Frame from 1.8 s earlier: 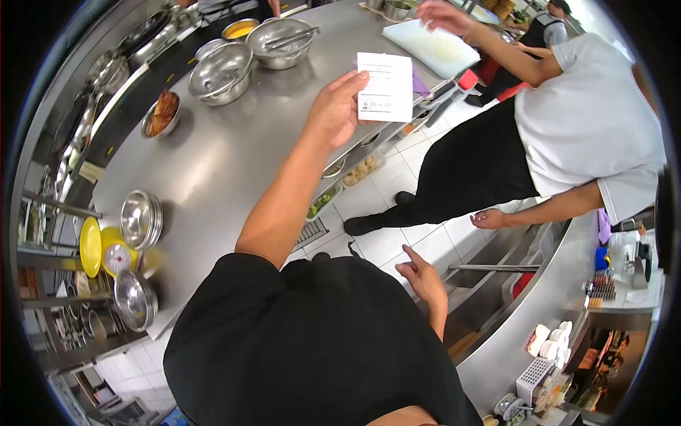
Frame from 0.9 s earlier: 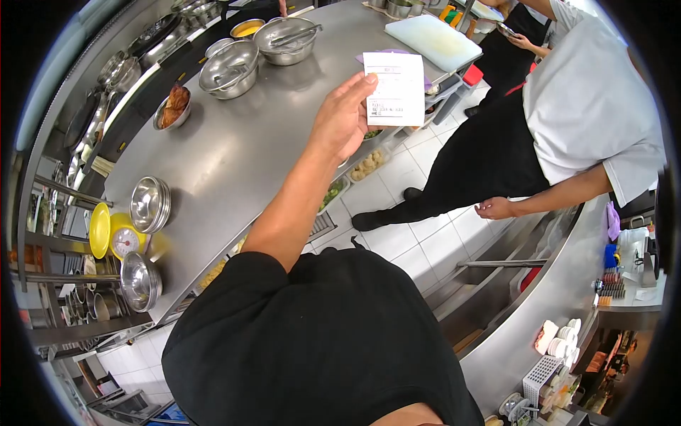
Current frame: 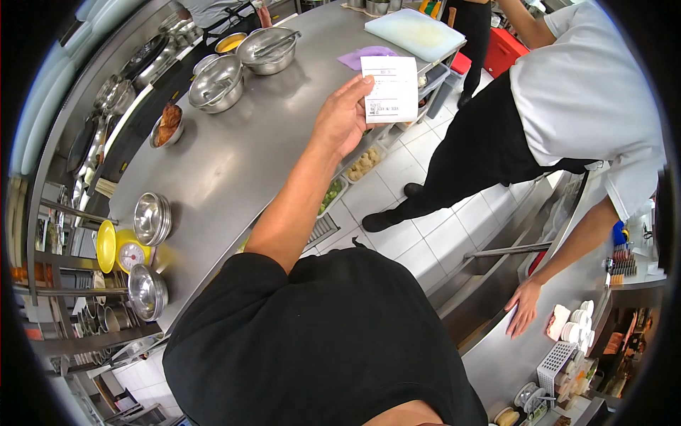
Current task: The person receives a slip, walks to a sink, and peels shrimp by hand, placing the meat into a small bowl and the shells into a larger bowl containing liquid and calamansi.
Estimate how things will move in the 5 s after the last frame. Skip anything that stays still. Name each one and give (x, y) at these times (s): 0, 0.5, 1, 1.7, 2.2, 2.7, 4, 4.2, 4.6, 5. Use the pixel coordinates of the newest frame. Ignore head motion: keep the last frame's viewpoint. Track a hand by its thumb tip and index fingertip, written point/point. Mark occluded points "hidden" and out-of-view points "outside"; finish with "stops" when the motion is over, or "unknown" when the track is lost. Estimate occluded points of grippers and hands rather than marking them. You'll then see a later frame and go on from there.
white paper order slip: (389, 89) (420, 89) (443, 41) hidden hidden hidden hidden hidden hidden hidden
left hand: (370, 80)/(381, 76) (406, 79)/(418, 77) (436, 97)/(433, 85) (168, 378)/(166, 364) (169, 417)/(168, 409) outside/(148, 425) outside outside/(113, 425) (102, 413)/(103, 411) (98, 411)/(100, 410)
right hand: (429, 302)/(436, 294) (455, 308)/(462, 300) (504, 291)/(511, 284) (267, 317)/(267, 303) (221, 341)/(221, 332) (170, 384)/(172, 378) (126, 406)/(127, 404) (112, 400)/(113, 396) (102, 396)/(102, 392) (93, 397)/(93, 395)

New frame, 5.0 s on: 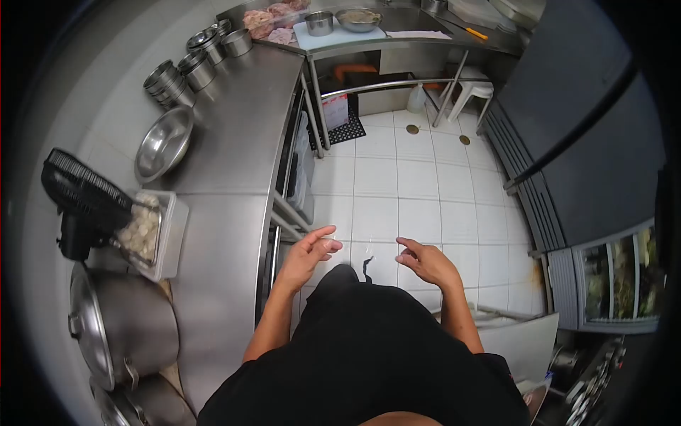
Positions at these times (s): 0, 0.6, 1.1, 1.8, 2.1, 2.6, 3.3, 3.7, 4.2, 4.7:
raw shrimp: hidden hidden hidden (356, 13) (354, 1) (362, 4) (362, 16) (368, 5) (366, 4) (359, 8)
left hand: (329, 241)/(333, 230) (393, 54)/(396, 55) (359, 10)/(355, 12) (355, 12)/(352, 13) outside/(350, 0) (359, 1)/(359, 4) (365, 16)/(361, 17) (370, 5)/(366, 8) (367, 1)/(363, 3) (363, 8)/(357, 9)
right hand: (399, 258)/(401, 241) (434, 149)/(440, 151) (435, 65)/(435, 64) (383, 6)/(380, 6) (358, 2)/(354, 3) (366, 6)/(363, 6) (392, 16)/(389, 16) (371, 4)/(365, 4) stops

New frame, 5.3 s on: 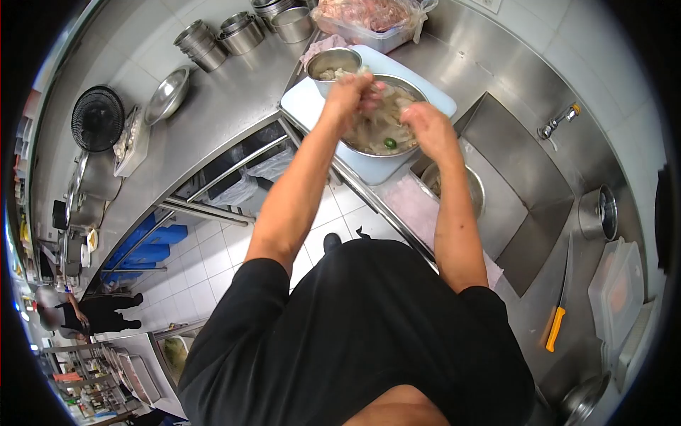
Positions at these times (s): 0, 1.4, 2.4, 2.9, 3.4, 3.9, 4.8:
raw shrimp: hidden (376, 99) (392, 102) (395, 105) (391, 101) (358, 90) hidden
left hand: (371, 76)/(374, 81) (373, 99)/(376, 94) (379, 98)/(384, 98) (397, 111)/(394, 104) (387, 88)/(391, 95) (358, 94)/(362, 84) (384, 91)/(382, 75)
right hand: (409, 110)/(408, 114) (458, 124)/(458, 116) (400, 103)/(392, 99) (397, 111)/(402, 104) (389, 111)/(393, 112) (472, 152)/(471, 149) (395, 110)/(388, 91)

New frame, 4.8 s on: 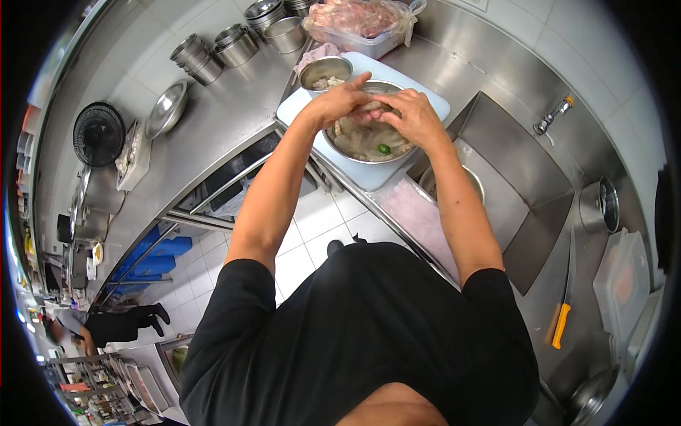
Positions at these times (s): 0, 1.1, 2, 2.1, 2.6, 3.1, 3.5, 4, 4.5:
raw shrimp: (372, 105) (362, 128) (374, 107) (378, 107) (380, 99) (376, 88) hidden hidden hidden
raw shrimp: hidden hidden hidden hidden hidden hidden hidden (379, 105) (372, 90)
left hand: (374, 98)/(373, 82) (361, 128)/(367, 124) (375, 107)/(372, 107) (378, 109)/(375, 108) (369, 105)/(372, 87) (380, 86)/(377, 92) (354, 114)/(346, 111) (379, 112)/(380, 97) (373, 82)/(375, 87)
right hand: (387, 116)/(379, 97) (468, 169)/(471, 164) (381, 111)/(377, 104) (385, 111)/(378, 106) (378, 106)/(384, 101) (379, 108)/(384, 111) (460, 144)/(460, 143) (385, 115)/(382, 85) (396, 105)/(396, 97)

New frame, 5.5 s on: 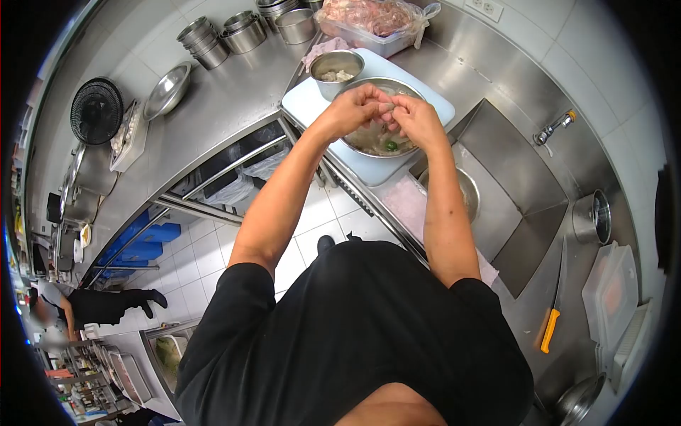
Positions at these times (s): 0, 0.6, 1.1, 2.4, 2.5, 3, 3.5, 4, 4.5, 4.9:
raw shrimp: hidden hidden hidden hidden hidden hidden (386, 107) (390, 111) (364, 123) (389, 117)
left hand: (386, 106)/(385, 104) (393, 122)/(399, 110) (387, 97)/(392, 99) (369, 96)/(363, 94) (369, 89)/(362, 88) (357, 86)/(347, 81) (383, 110)/(387, 110) (394, 110)/(391, 102) (363, 128)/(366, 120) (390, 113)/(388, 116)
right hand: (395, 109)/(385, 102) (400, 116)/(399, 109) (387, 112)/(388, 109) (472, 147)/(472, 141) (460, 128)/(459, 119) (388, 96)/(389, 96) (393, 112)/(395, 98) (396, 119)/(395, 111) (471, 153)/(473, 143) (397, 120)/(395, 109)

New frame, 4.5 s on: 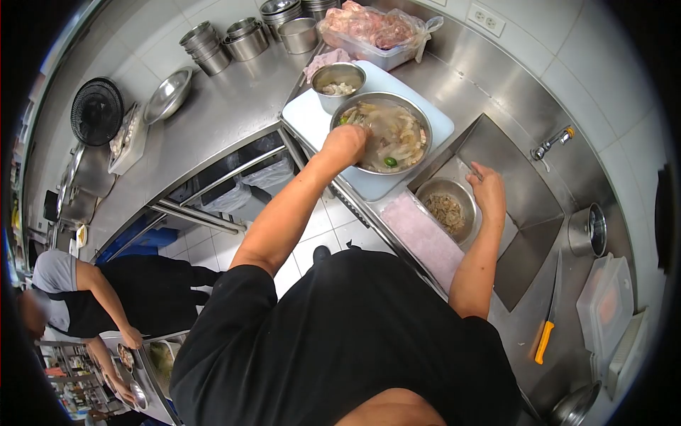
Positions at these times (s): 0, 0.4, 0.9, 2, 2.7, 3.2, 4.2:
raw shrimp: (364, 138) (390, 135) (384, 120) (361, 71) hidden hidden hidden
raw shrimp: hidden hidden hidden hidden (378, 113) (382, 118) (378, 139)
left hand: (363, 144)/(367, 136) (391, 130)/(389, 133) (372, 119)/(379, 112) (366, 72)/(368, 78) (382, 112)/(378, 105) (378, 116)/(376, 105) (378, 141)/(374, 135)
right hand: (469, 170)/(472, 160) (398, 138)/(396, 126) (393, 126)/(387, 121) (430, 135)/(426, 137) (425, 136)/(429, 118) (384, 123)/(384, 113) (469, 169)/(472, 157)

